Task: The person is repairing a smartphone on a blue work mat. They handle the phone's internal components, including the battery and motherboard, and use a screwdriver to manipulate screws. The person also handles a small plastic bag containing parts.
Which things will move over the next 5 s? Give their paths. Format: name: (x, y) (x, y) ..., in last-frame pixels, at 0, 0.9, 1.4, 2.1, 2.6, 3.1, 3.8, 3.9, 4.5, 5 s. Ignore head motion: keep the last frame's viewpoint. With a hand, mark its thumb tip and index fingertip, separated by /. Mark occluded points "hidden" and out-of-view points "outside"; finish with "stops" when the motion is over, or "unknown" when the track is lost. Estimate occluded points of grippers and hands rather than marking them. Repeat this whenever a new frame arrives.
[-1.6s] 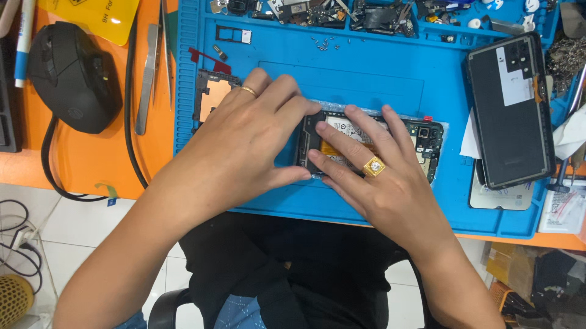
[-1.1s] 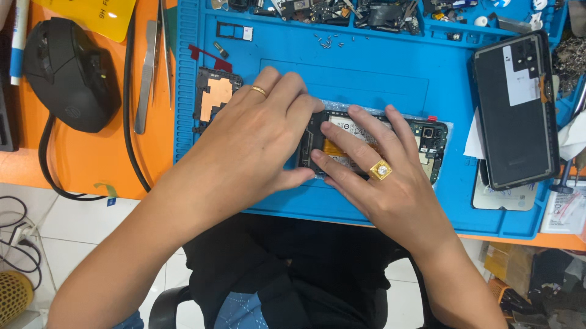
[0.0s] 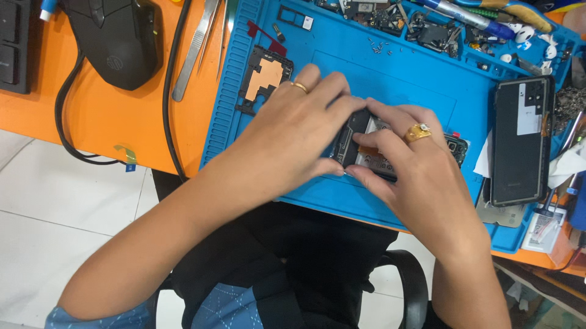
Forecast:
opened smartphone with exposed battery: (398, 150) (500, 210) (466, 203) (479, 180) (422, 134) (402, 146) stops
left hand: (341, 174)/(360, 102) (502, 228)/(542, 208) (450, 209)/(474, 188) (471, 197)/(481, 176) (387, 145)/(371, 130) unknown
right hand: (349, 170)/(361, 141) (464, 207)/(502, 199) (479, 225)/(486, 193) (488, 180)/(528, 146) (402, 172)/(441, 82) (388, 180)/(400, 109) (438, 144)/(452, 120) (457, 138)/(462, 130) (458, 132)/(461, 136) (466, 133)/(463, 129)

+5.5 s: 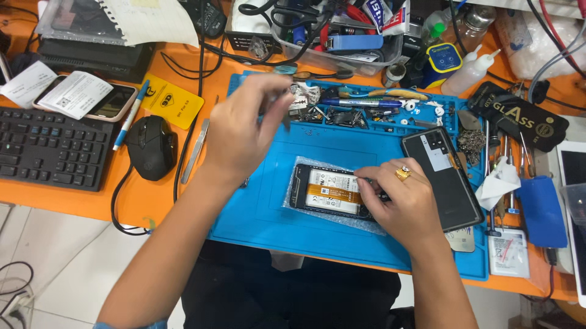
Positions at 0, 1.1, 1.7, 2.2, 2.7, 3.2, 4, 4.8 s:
gold precision screwdriver: (283, 111) (288, 98) (309, 148) (311, 150) (311, 152) (293, 150) hidden hidden
left hand: (292, 98)/(291, 86) (290, 106)/(286, 76) (316, 146)/(290, 116) (319, 152)/(295, 122) (319, 154)/(294, 125) (305, 153)/(298, 129) (306, 153)/(319, 136) (315, 155)/(320, 134)
right hand: (359, 179)/(359, 176) (352, 177)/(349, 176) (335, 182)/(340, 169) (334, 181)/(339, 182) (332, 183)/(339, 183) (311, 212)/(319, 209) (311, 216)/(319, 214) (327, 210)/(328, 204)

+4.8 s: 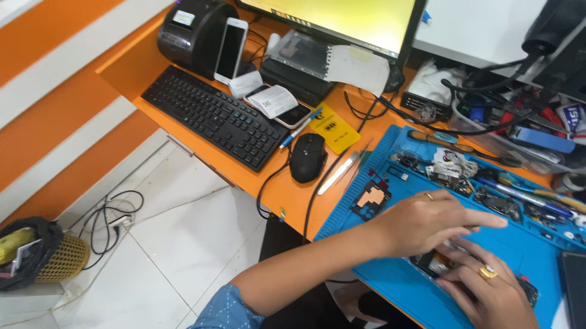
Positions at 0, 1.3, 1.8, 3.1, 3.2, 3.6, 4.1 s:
gold precision screwdriver: hidden hidden hidden (439, 244) (448, 252) stops
left hand: (466, 228)/(493, 213) (466, 228)/(480, 224) (448, 226)/(479, 232) (463, 253)/(472, 237) (465, 258)/(470, 243) (462, 254)/(468, 244) (458, 252)/(464, 239)
right hand: (439, 286)/(442, 280) (439, 283)/(452, 282) (438, 285)/(452, 284) (472, 273)/(485, 283) (474, 274)/(487, 286) (477, 274)/(488, 282) (475, 271)/(486, 279)

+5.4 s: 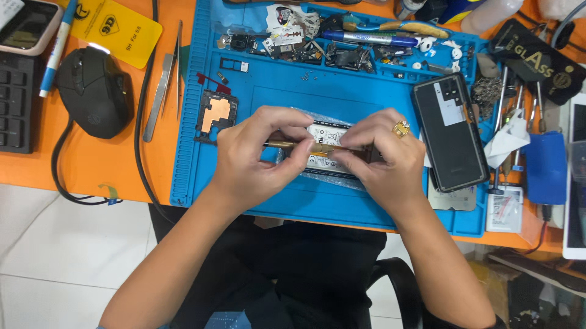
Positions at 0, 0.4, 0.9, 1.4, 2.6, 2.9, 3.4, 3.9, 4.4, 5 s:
opened smartphone with exposed battery: (331, 155) (343, 150) stops
gold precision screwdriver: (300, 146) hidden hidden hidden hidden hidden (318, 44) (326, 45) (320, 123) (317, 124)
left hand: (310, 134)/(312, 120) (282, 104)/(298, 93) (289, 112)/(306, 104) (301, 101)/(314, 106) (293, 103)/(329, 96) (290, 107)/(332, 98) (315, 49)/(344, 23) (321, 55)/(351, 25) (328, 126)/(355, 95) (327, 127)/(353, 96)
right hand: (327, 148)/(341, 140) (306, 181)/(300, 150) (308, 178)/(300, 150) (307, 180)/(298, 152) (306, 181)/(296, 152) (306, 181)/(297, 152) (309, 181)/(301, 153) (353, 128)/(357, 121) (348, 130)/(355, 129) (346, 129)/(353, 132)

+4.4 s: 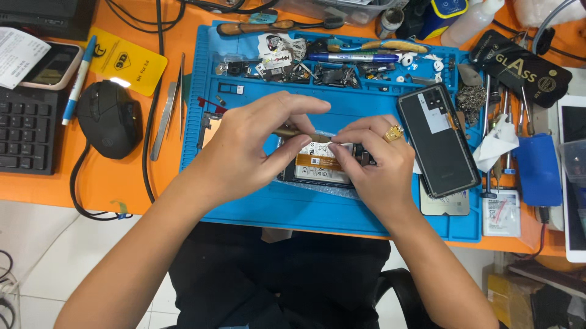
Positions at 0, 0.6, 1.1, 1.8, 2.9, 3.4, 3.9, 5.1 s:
left hand: (307, 137)/(326, 108) (307, 137)/(324, 109) (283, 141)/(309, 124) (288, 145)/(324, 137) (295, 153)/(327, 148) (293, 149)/(328, 142) (298, 82)/(323, 58) (299, 130)/(317, 98)
right hand: (332, 140)/(338, 139) (330, 140)/(336, 142) (302, 178)/(303, 144) (305, 178)/(306, 154) (304, 179)/(307, 157) (305, 177)/(306, 155) (304, 174)/(303, 144) (334, 139)/(334, 141)

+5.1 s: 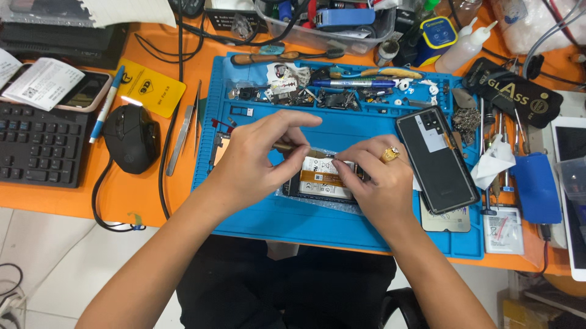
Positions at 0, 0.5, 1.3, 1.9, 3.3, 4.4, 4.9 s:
gold precision screwdriver: (295, 149) (259, 143) (259, 158) hidden hidden hidden hidden
left hand: (304, 148)/(320, 120) (271, 142)/(282, 115) (264, 155)/(287, 132) (268, 162)/(298, 150) (280, 161)/(318, 158) (319, 106)/(347, 94) (316, 105)/(339, 88)
right hand: (336, 157)/(337, 159) (313, 199)/(317, 157) (310, 202)/(310, 164) (313, 202)/(300, 169) (311, 200)/(302, 167) (311, 204)/(311, 159) (353, 152)/(346, 145)

